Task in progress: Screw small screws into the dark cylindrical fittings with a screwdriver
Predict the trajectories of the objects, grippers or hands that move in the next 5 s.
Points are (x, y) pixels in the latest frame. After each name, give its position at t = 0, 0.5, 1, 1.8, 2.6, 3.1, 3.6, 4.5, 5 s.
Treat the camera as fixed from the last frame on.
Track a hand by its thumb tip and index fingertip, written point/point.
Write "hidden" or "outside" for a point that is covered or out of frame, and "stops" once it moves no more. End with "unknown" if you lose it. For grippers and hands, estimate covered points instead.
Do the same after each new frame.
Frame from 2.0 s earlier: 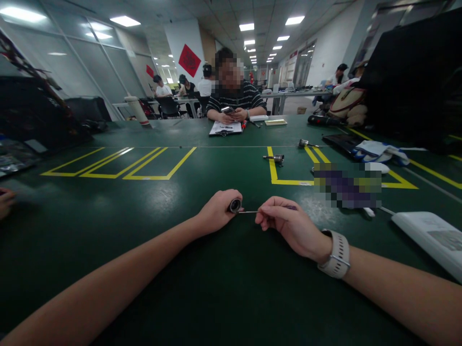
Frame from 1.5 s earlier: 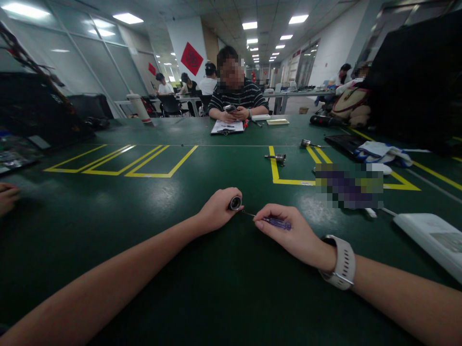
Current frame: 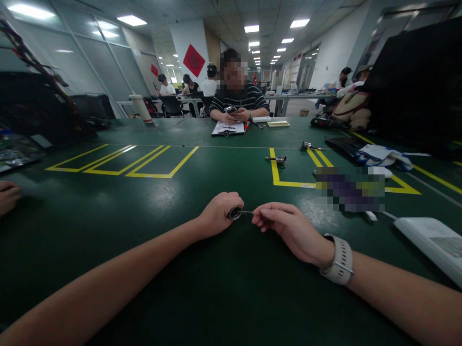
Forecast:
right hand: (262, 211)/(255, 216) (258, 219)/(251, 224) (260, 216)/(253, 222) (259, 216)/(253, 223) (260, 213)/(254, 219) (264, 205)/(258, 210) (259, 214)/(251, 218) (258, 218)/(253, 226) (261, 213)/(255, 220)

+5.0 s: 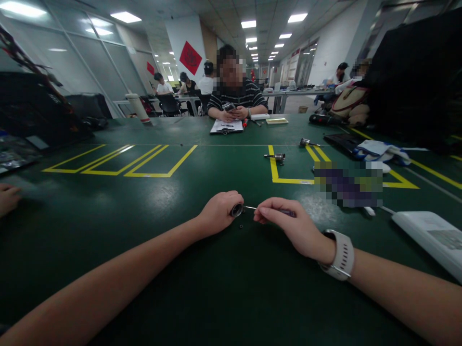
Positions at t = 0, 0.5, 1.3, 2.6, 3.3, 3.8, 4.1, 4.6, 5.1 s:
dark cylindrical fitting: (236, 210) (237, 211) (236, 209) (236, 208) (235, 207) (228, 194) (219, 188) (214, 196) (238, 217)
purple-handled screwdriver: (274, 210) (272, 207) (271, 207) (272, 206) (270, 207) (277, 199) (245, 219) (275, 309) (292, 246)
left hand: (236, 209)/(239, 212) (235, 209)/(239, 213) (235, 209)/(239, 212) (235, 208)/(238, 210) (235, 207)/(238, 210) (235, 195)/(231, 196) (234, 187)/(224, 186) (238, 196)/(225, 195) (239, 222)/(242, 205)
right hand: (260, 211)/(254, 217) (263, 204)/(258, 210) (264, 202)/(258, 208) (262, 204)/(256, 209) (265, 202)/(261, 208) (268, 199)/(265, 203) (243, 226)/(233, 221) (273, 318)/(250, 320) (280, 249)/(278, 258)

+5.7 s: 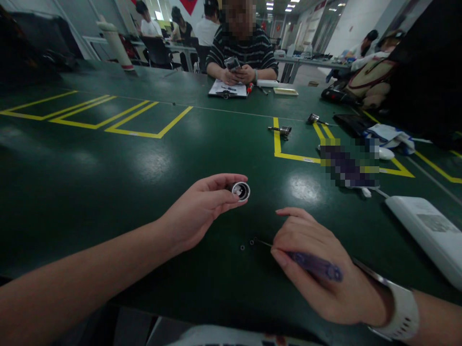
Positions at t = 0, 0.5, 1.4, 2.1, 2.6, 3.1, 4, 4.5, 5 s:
dark cylindrical fitting: (240, 191) (245, 200) (246, 208) (243, 193) (243, 192) (249, 203) (247, 206) (246, 205) (237, 188)
purple-handled screwdriver: (297, 258) (304, 269) (289, 265) (293, 216) (293, 266) (292, 249) (284, 262) (284, 260) (286, 224)
small metal ring: (252, 242) (252, 242) (252, 242) (253, 239) (246, 217) hidden hidden hidden hidden
small metal ring: (258, 240) (250, 208) hidden hidden hidden hidden hidden hidden hidden
left hand: (245, 196)/(246, 180) (249, 207)/(253, 190) (254, 208)/(258, 201) (250, 201)/(247, 182) (249, 197)/(248, 183) (253, 207)/(257, 192) (250, 204)/(258, 192) (249, 203)/(257, 192) (242, 193)/(244, 177)
right hand: (280, 257)/(276, 264) (284, 257)/(276, 257) (272, 251)/(267, 253) (281, 217)/(279, 230) (275, 257)/(265, 257) (277, 242)/(265, 235) (268, 247)/(260, 244) (269, 247)/(261, 244) (280, 221)/(272, 237)

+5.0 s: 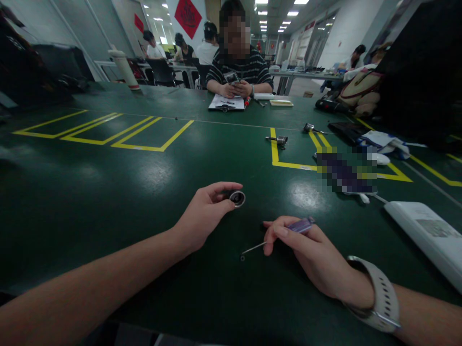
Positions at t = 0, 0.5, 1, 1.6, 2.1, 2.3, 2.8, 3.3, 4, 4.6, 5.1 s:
dark cylindrical fitting: (237, 198) (239, 201) (244, 203) (252, 213) (250, 215) (249, 214) (249, 211) (248, 209) (249, 208) (252, 211) (251, 211)
purple-handled screwdriver: (284, 233) (292, 259) (284, 270) (283, 267) (287, 271) (286, 266) (293, 245) (295, 226) (294, 228) (292, 248) (288, 257)
small metal ring: (243, 259) (244, 257) (247, 213) hidden hidden hidden hidden hidden hidden hidden hidden
left hand: (242, 203)/(243, 187) (245, 206)/(243, 189) (247, 207)/(245, 194) (252, 217)/(252, 206) (250, 217)/(250, 210) (250, 216)/(249, 209) (249, 216)/(249, 205) (247, 215)/(248, 203) (250, 213)/(249, 201) (253, 213)/(250, 203) (251, 215)/(250, 209)
right hand: (279, 230)/(271, 246) (274, 257)/(269, 272) (271, 260)/(264, 260) (269, 257)/(261, 255) (271, 261)/(264, 261) (271, 258)/(262, 258) (276, 246)/(266, 244) (280, 224)/(268, 227) (279, 226)/(268, 227) (276, 248)/(266, 243) (274, 252)/(261, 250)

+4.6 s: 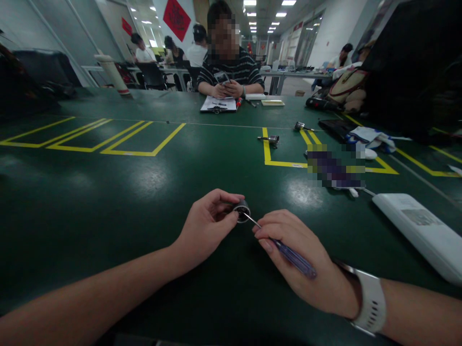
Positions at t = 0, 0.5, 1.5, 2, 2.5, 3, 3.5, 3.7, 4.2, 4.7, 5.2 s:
dark cylindrical fitting: (242, 211) (241, 212) (238, 212) (223, 185) (219, 161) (219, 169) (218, 170) (219, 172) stops
purple-handled screwdriver: (280, 246) (276, 255) (274, 253) (275, 247) (262, 176) (249, 179) (247, 183) (248, 185) (248, 183) (247, 178) (249, 181)
left hand: (243, 214)/(241, 204) (241, 216)/(241, 210) (239, 213)/(238, 208) (230, 197)/(229, 175) (227, 170)/(220, 159) (229, 174)/(221, 174) stops
right hand: (266, 247)/(254, 242) (263, 251)/(250, 250) (262, 250)/(247, 246) (263, 250)/(250, 244) (252, 165)/(242, 181) (236, 177)/(234, 178) (235, 182)/(229, 184) (235, 184)/(227, 184) (235, 181)/(229, 187) (242, 174)/(238, 178) (237, 179)/(231, 183)

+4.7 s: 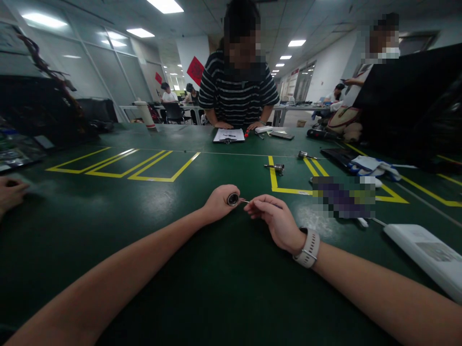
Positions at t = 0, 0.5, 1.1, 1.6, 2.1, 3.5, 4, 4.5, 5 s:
right hand: (255, 202)/(251, 205) (250, 206)/(245, 209) (255, 201)/(251, 205) (255, 202)/(250, 205) (253, 204)/(248, 207) (258, 198)/(254, 203) (260, 199)/(257, 204) stops

